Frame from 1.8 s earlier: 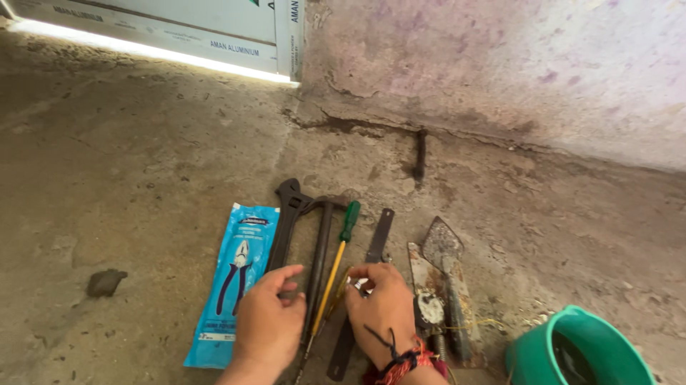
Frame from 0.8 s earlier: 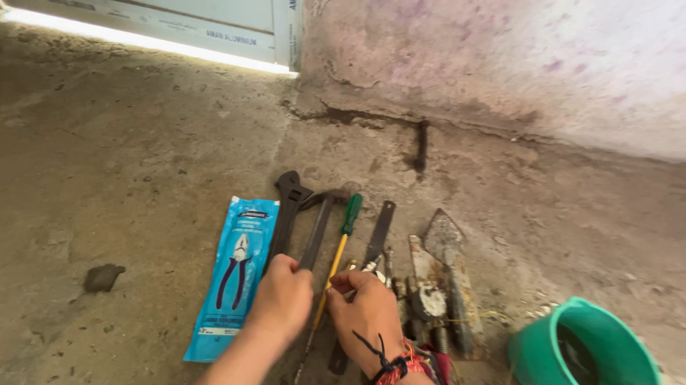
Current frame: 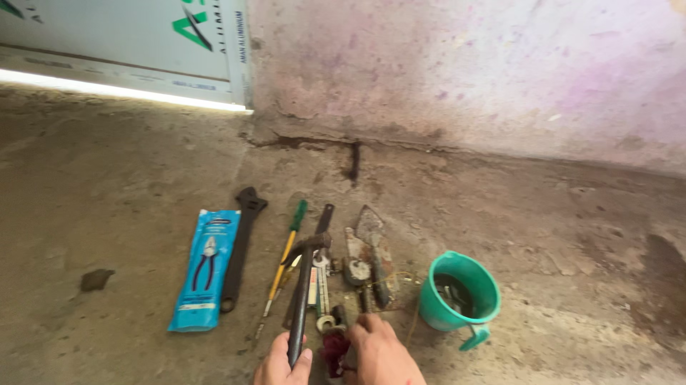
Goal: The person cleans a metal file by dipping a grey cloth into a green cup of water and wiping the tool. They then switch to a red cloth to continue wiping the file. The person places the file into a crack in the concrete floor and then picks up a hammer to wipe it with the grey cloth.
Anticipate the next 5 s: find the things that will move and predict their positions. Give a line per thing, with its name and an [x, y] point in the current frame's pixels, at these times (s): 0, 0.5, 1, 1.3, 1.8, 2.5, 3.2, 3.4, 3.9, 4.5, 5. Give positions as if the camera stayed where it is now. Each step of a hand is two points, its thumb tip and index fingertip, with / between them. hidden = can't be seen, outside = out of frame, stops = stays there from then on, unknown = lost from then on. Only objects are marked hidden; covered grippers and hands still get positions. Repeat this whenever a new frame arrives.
claw hammer with dark handle: [301, 296] [359, 310] [340, 313] [346, 316] [345, 309] stops
grey cloth: hidden [457, 293] [440, 291] [449, 283] [470, 276] [490, 257] [499, 263] [495, 263] [491, 259] [467, 276] hidden
left hand: [306, 352]/[297, 332] [343, 364]/[336, 345] [333, 365]/[324, 350] [334, 366]/[327, 347] [423, 277]/[417, 267] [476, 253]/[489, 260] [496, 236]/[508, 258] [490, 236]/[501, 259] [482, 224]/[493, 249] [465, 228]/[460, 222] [459, 232]/[472, 236]
right hand: [351, 370]/[347, 332] [465, 297]/[468, 294] [455, 294]/[460, 299] [452, 289]/[461, 290] [484, 271]/[481, 247] [488, 252]/[493, 245] [521, 236]/[475, 239] [518, 238]/[475, 242] [506, 239]/[481, 237] [479, 236]/[467, 264] [475, 242]/[463, 263]

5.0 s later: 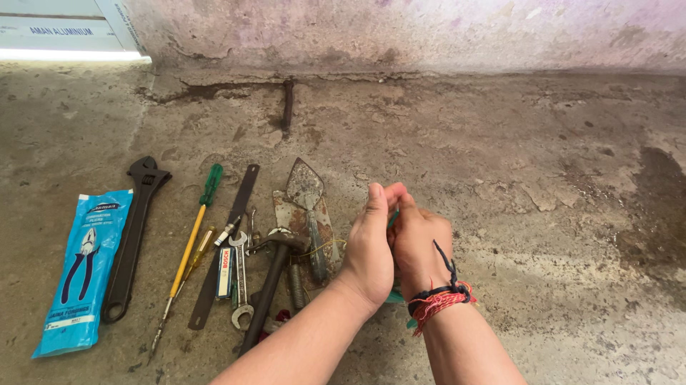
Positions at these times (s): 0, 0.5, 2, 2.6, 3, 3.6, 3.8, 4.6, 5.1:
claw hammer with dark handle: [268, 291] [268, 291] [268, 291] [268, 291] [268, 291] [268, 291] [268, 291] [243, 289] [269, 250]
grey cloth: hidden hidden hidden hidden hidden [392, 203] [362, 200] [219, 270] [229, 211]
left hand: [369, 188]/[402, 189] [416, 185]/[440, 186] [405, 169]/[415, 212] [407, 169]/[399, 145] [398, 169]/[419, 165] [307, 219]/[302, 205] [254, 294]/[244, 301] [200, 308]/[222, 336] [210, 293]/[246, 298]
right hand: [407, 197]/[391, 226] [434, 184]/[430, 173] [431, 170]/[422, 201] [393, 188]/[387, 181] [408, 184]/[394, 202] [400, 191]/[398, 174] [365, 208]/[376, 165] [205, 284]/[213, 240] [217, 210]/[221, 186]

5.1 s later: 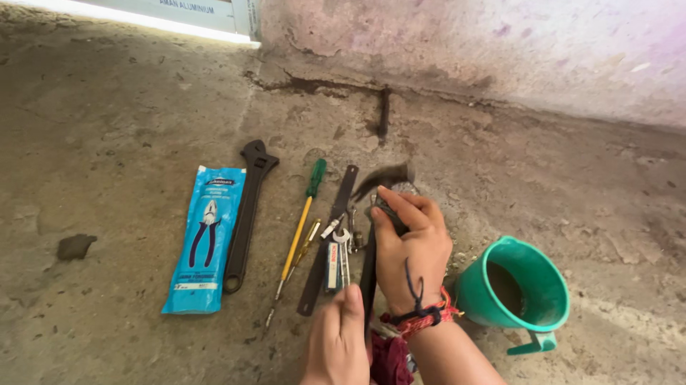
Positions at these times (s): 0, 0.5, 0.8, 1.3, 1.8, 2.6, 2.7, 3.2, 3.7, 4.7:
claw hammer with dark handle: [371, 251] [342, 231] [338, 227] [350, 220] [361, 272] [386, 252] [383, 244] [366, 250] [380, 291] [363, 286]
grey cloth: [390, 216] [360, 183] [343, 269] [356, 256] [389, 287] [351, 254] [335, 254] [296, 291] [319, 283] [343, 279]
left hand: [349, 286]/[355, 294] [327, 263]/[345, 299] [311, 260]/[341, 281] [355, 277]/[353, 291] [332, 265]/[324, 265] [294, 256]/[315, 259] [284, 249]/[309, 257] [261, 245]/[286, 262] [287, 239]/[303, 259] [276, 232]/[296, 249]
right hand: [379, 212]/[386, 191] [348, 192]/[351, 174] [329, 282]/[332, 261] [346, 270]/[345, 254] [372, 299]/[374, 280] [313, 294]/[296, 252] [316, 290]/[291, 257] [306, 303]/[290, 274] [317, 288]/[316, 276] [331, 276]/[327, 261]

